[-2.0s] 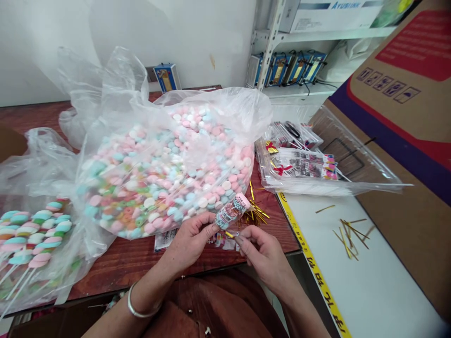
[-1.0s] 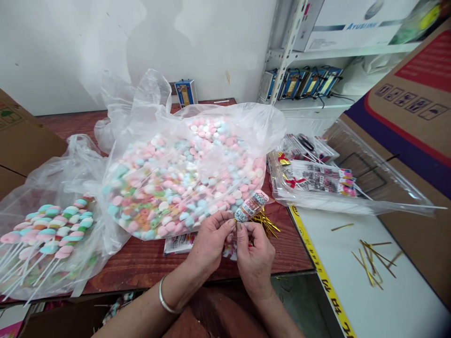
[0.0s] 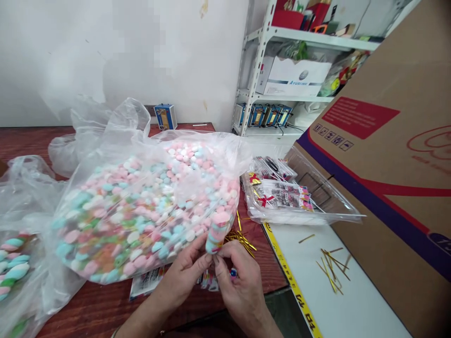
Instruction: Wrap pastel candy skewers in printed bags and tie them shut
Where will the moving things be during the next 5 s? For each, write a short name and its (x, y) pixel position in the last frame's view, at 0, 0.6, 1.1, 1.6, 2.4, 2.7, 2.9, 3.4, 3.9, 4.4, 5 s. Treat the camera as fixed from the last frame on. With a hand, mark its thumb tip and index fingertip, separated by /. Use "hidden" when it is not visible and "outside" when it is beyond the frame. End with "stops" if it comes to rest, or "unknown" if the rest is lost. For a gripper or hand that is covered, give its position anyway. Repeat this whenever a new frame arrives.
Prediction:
pastel candy skewer in printed bag: (218, 230) (224, 280) outside hidden hidden hidden hidden hidden hidden hidden hidden
printed clear candy bag: hidden hidden hidden (178, 276) (173, 265) (172, 269) (171, 265) (152, 262) (149, 267) (147, 279) (151, 277)
left hand: (214, 253)/(223, 242) (201, 269)/(228, 259) outside/(81, 313) outside (173, 252)/(181, 249) (178, 261)/(178, 262) (172, 257)/(168, 267) (147, 251)/(148, 260) (139, 255)/(142, 268) (158, 268)/(153, 268) (166, 265)/(159, 262)
right hand: (218, 257)/(215, 267) (216, 275)/(221, 288) (150, 297)/(140, 295) (213, 271)/(215, 266) (194, 266)/(204, 239) (186, 266)/(189, 274) (187, 265)/(195, 286) (184, 294)/(181, 267) (175, 283)/(172, 270) (173, 279)/(163, 282) (221, 258)/(240, 228)

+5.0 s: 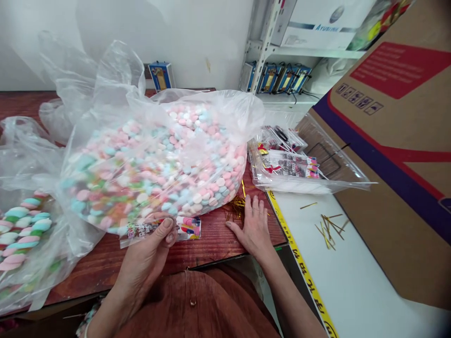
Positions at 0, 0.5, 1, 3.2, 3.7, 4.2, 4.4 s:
printed clear candy bag: (162, 230) (171, 227) (150, 230) (26, 260) (94, 227) (122, 218) (128, 205)
left hand: (175, 220)/(168, 218) (188, 214)/(175, 222) (159, 218)/(146, 226) outside/(10, 264) (75, 223)/(92, 224) (117, 207)/(127, 204) (123, 197)/(130, 192)
right hand: (225, 220)/(245, 195) (218, 223)/(229, 199) (275, 206)/(268, 201) unknown

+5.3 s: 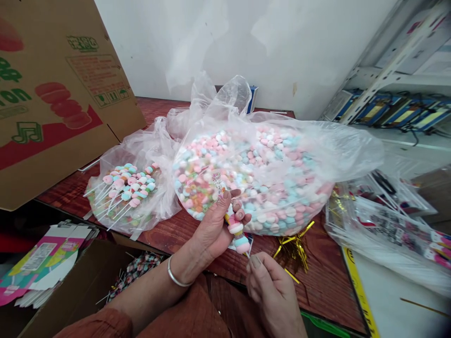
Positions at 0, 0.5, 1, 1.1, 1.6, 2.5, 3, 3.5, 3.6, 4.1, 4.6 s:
printed clear candy bag: (225, 201) (228, 203) (235, 205) (232, 207) (237, 209) (235, 203) (246, 200) (236, 205) (238, 206) (254, 200) (266, 212)
pastel candy skewer: (235, 226) (237, 225) (243, 224) (239, 222) (242, 225) (240, 214) (247, 205) (237, 209) (238, 210) (254, 202) (267, 214)
left hand: (229, 189)/(238, 192) (235, 194)/(242, 198) (236, 194)/(242, 192) (237, 191)/(237, 185) (244, 191)/(245, 195) (236, 188)/(247, 194) (249, 205)/(260, 218) (243, 190)/(244, 189) (247, 193)/(248, 192) (271, 222)/(271, 239) (274, 239)/(278, 241)
right hand: (253, 256)/(249, 277) (248, 258)/(246, 265) (254, 249)/(251, 261) (253, 250)/(250, 261) (251, 256)/(247, 260) (252, 254)/(247, 246) (256, 242)/(249, 249) (257, 249)/(251, 262) (255, 247)/(248, 261) (260, 244)/(252, 239) (274, 243)/(262, 243)

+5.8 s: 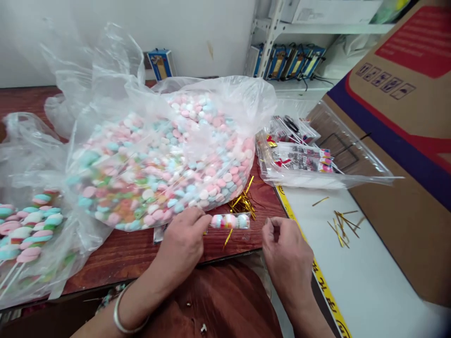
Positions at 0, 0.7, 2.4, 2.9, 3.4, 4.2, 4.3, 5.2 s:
printed clear candy bag: (229, 222) (242, 201) hidden hidden hidden hidden hidden hidden
pastel candy skewer: (228, 222) (239, 202) hidden hidden hidden hidden hidden hidden
gold twist tie: (229, 236) (222, 211) hidden hidden hidden hidden hidden hidden
left hand: (205, 223)/(216, 224) (218, 211)/(223, 211) unknown
right hand: (265, 221)/(263, 228) (224, 217)/(222, 224) unknown

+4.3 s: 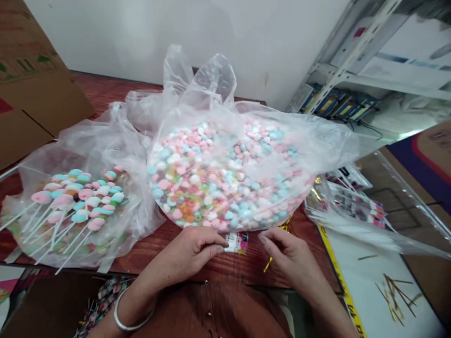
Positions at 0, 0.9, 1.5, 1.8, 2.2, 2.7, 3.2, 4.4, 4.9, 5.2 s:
printed clear candy bag: (229, 242) (223, 246) (217, 236) (203, 230) (198, 238) (65, 276) (2, 290) (27, 263) (160, 219) (198, 220)
pastel candy skewer: hidden hidden hidden hidden hidden hidden hidden (66, 186) (220, 227) (252, 238)
left hand: (224, 247)/(231, 252) (223, 242)/(219, 240) (226, 229)/(218, 230) (205, 219)/(197, 227) (202, 230)/(197, 227) (61, 272)/(76, 266) outside/(12, 284) (9, 255)/(21, 263) (153, 215)/(157, 217) (204, 216)/(197, 210)
right hand: (262, 237)/(259, 245) (245, 260)/(257, 228) (237, 239)/(236, 256) (251, 256)/(241, 233) (223, 252)/(216, 244) (122, 233)/(116, 235) unknown

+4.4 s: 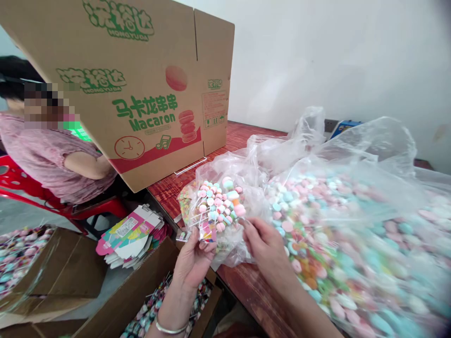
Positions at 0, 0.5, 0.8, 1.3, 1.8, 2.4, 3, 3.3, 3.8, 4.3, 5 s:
printed clear candy bag: (199, 234) (300, 267) (359, 305) outside outside outside outside outside (450, 336) outside (438, 327)
pastel candy skewer: (234, 198) outside outside outside outside outside outside outside outside outside outside
left hand: (198, 225)/(196, 232) (303, 261)/(291, 260) (383, 310)/(347, 285) outside outside outside outside outside outside outside outside
right hand: (244, 219)/(239, 234) outside unknown

